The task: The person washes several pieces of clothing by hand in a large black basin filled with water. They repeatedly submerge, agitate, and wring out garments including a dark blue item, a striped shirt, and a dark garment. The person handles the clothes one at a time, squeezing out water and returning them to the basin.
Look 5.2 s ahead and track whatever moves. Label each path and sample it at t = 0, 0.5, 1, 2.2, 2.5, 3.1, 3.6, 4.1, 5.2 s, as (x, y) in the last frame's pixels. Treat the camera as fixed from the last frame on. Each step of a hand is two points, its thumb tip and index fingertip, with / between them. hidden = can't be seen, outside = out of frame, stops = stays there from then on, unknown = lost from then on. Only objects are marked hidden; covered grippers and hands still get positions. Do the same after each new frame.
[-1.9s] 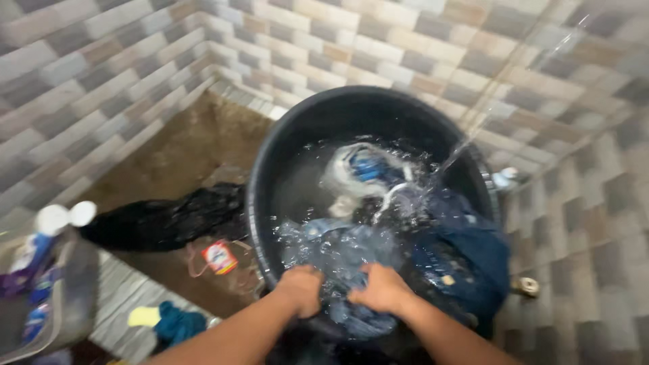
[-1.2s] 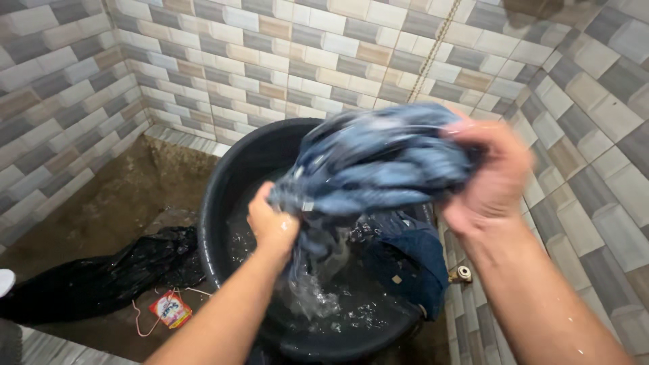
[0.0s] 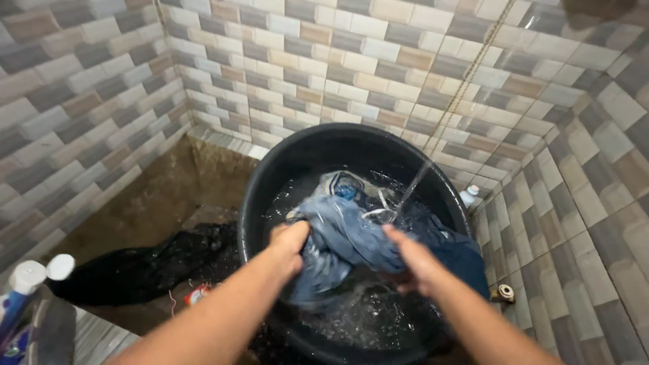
light blue denim garment: (340, 241) (326, 257) (326, 251) (346, 280) (361, 223) (379, 188) (377, 220) (368, 234) (351, 304)
left hand: (318, 215)/(318, 215) (322, 311)/(318, 242) (332, 270)/(315, 234) (332, 310)/(318, 285) (327, 299)/(301, 262) (331, 177)/(328, 158) (330, 196)/(373, 180) (329, 210)/(360, 210) (315, 286)/(314, 281)
right hand: (387, 227)/(382, 249) (339, 297)/(343, 241) (336, 265)/(351, 241) (370, 292)/(390, 278) (379, 178)/(390, 171) (457, 199)/(415, 226) (429, 189)/(390, 193) (421, 222)/(402, 240) (381, 321)/(378, 316)

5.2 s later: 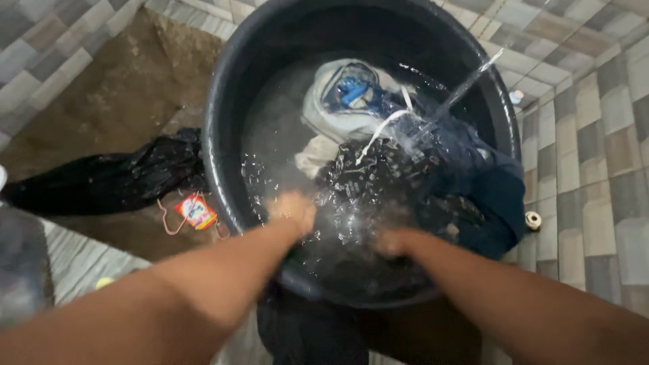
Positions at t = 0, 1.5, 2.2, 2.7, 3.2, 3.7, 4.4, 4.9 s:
light blue denim garment: (347, 231) (429, 16) (448, 62) (393, 102) (408, 215) (369, 203) (351, 196) (353, 194)
black garment with striped waistband: hidden (363, 96) (388, 139) (338, 166) (261, 133) (299, 178) (299, 194) (303, 187)
left hand: (306, 212)/(306, 206) (361, 195)/(335, 133) (366, 8)/(436, 1) (343, 45)/(418, 43) (277, 114)/(248, 90) (333, 247)/(324, 203) (339, 235)/(323, 209) (338, 234)/(323, 206)
right hand: (378, 249)/(376, 242) outside (537, 63)/(413, 60) (464, 55)/(411, 69) (406, 201)/(420, 203) (338, 255)/(363, 221) (344, 245)/(351, 229) (348, 242)/(355, 223)

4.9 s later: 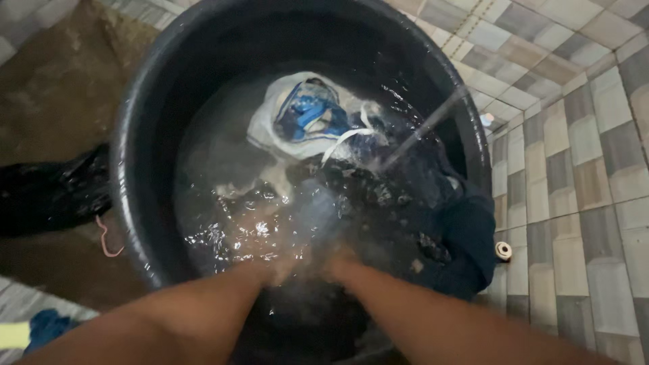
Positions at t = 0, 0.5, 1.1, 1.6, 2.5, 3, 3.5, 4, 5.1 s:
light blue denim garment: (316, 218) (319, 205) (325, 257) (262, 109) (345, 153) (234, 191) (259, 209) (294, 277) (306, 257)
black garment with striped waistband: (259, 208) (252, 198) (255, 233) hidden hidden hidden hidden hidden hidden
left hand: (297, 265)/(283, 229) (302, 255)/(291, 222) (267, 307)/(259, 245) (268, 180)/(252, 145) (224, 83)/(261, 96) outside/(376, 17) (280, 55)/(273, 72) (276, 226)/(236, 202) (300, 211)/(274, 187)
right hand: (307, 277)/(318, 252) (319, 273)/(324, 257) (330, 286)/(344, 301) unknown

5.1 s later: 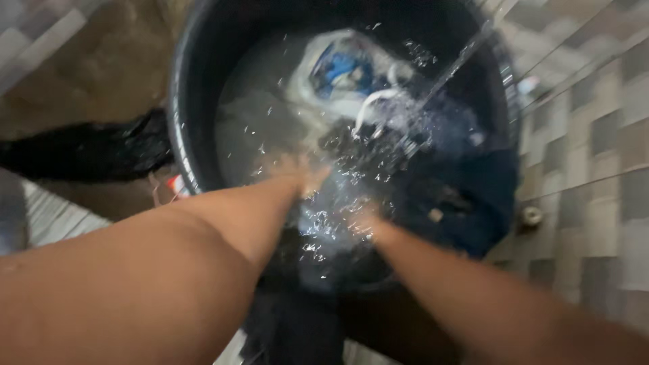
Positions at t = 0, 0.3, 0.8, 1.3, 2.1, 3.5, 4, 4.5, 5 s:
light blue denim garment: (335, 213) (340, 221) (364, 117) outside (432, 65) outside outside hidden hidden
black garment with striped waistband: hidden hidden hidden hidden hidden hidden hidden (326, 198) (337, 208)
left hand: (331, 168)/(306, 146) (319, 191)/(305, 168) (326, 217)/(282, 98) outside outside unknown
right hand: (345, 219)/(357, 204) (365, 213)/(370, 201) (425, 86)/(437, 18) outside outside outside (2, 250)/(30, 266) (365, 213)/(357, 206) (333, 223)/(334, 205)

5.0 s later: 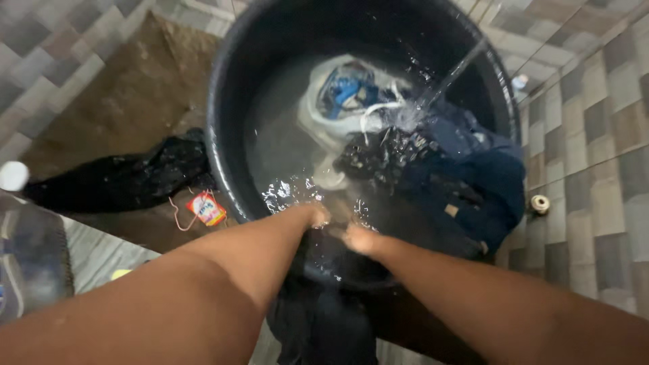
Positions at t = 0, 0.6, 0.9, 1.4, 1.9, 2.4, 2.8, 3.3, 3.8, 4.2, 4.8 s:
black garment with striped waistband: (337, 215) (336, 236) (337, 211) (392, 174) (375, 113) (362, 128) (356, 151) (332, 225) (330, 229) (338, 223) (355, 169)
left hand: (329, 225)/(323, 224) (336, 220)/(326, 216) (318, 178)/(334, 193) (418, 109)/(390, 124) (322, 66)/(355, 80) (415, 92)/(426, 121) (348, 102)/(356, 128) (322, 228)/(318, 217) (322, 213)/(312, 191) (324, 224)/(316, 213) (310, 123)/(342, 133)
right hand: (334, 230)/(334, 213) (341, 222)/(346, 217) (352, 199)/(349, 191) (448, 102)/(384, 140) (395, 72)/(387, 76) (336, 167)/(374, 162) (385, 124)/(376, 134) (338, 237)/(339, 219) (335, 233)/(344, 205) (342, 230)/(354, 211) (369, 185)/(360, 150)

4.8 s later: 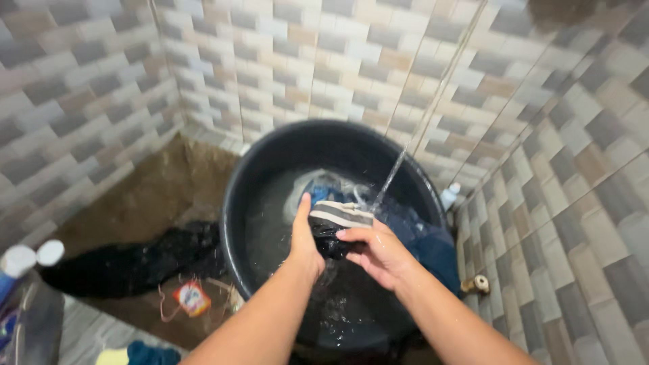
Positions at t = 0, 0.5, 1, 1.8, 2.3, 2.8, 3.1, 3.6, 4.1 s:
black garment with striped waistband: (337, 228) (410, 194) (366, 170) (349, 170) (313, 236) (325, 300) (324, 307) (329, 312) (343, 300)
left hand: (306, 196)/(328, 205) (434, 159)/(404, 164) (359, 154)/(375, 164) (363, 162)/(371, 169) (300, 208)/(303, 214) (324, 314)/(326, 301) (310, 318)/(313, 301) (319, 300)/(317, 285) (318, 317)/(315, 293)
right hand: (345, 234)/(340, 213) (406, 153)/(377, 163) (361, 162)/(375, 174) (335, 180)/(346, 173) (336, 214)/(319, 229) (319, 319)/(329, 287) (327, 311)/(330, 285) (329, 315)/(330, 298) (345, 290)/(354, 286)

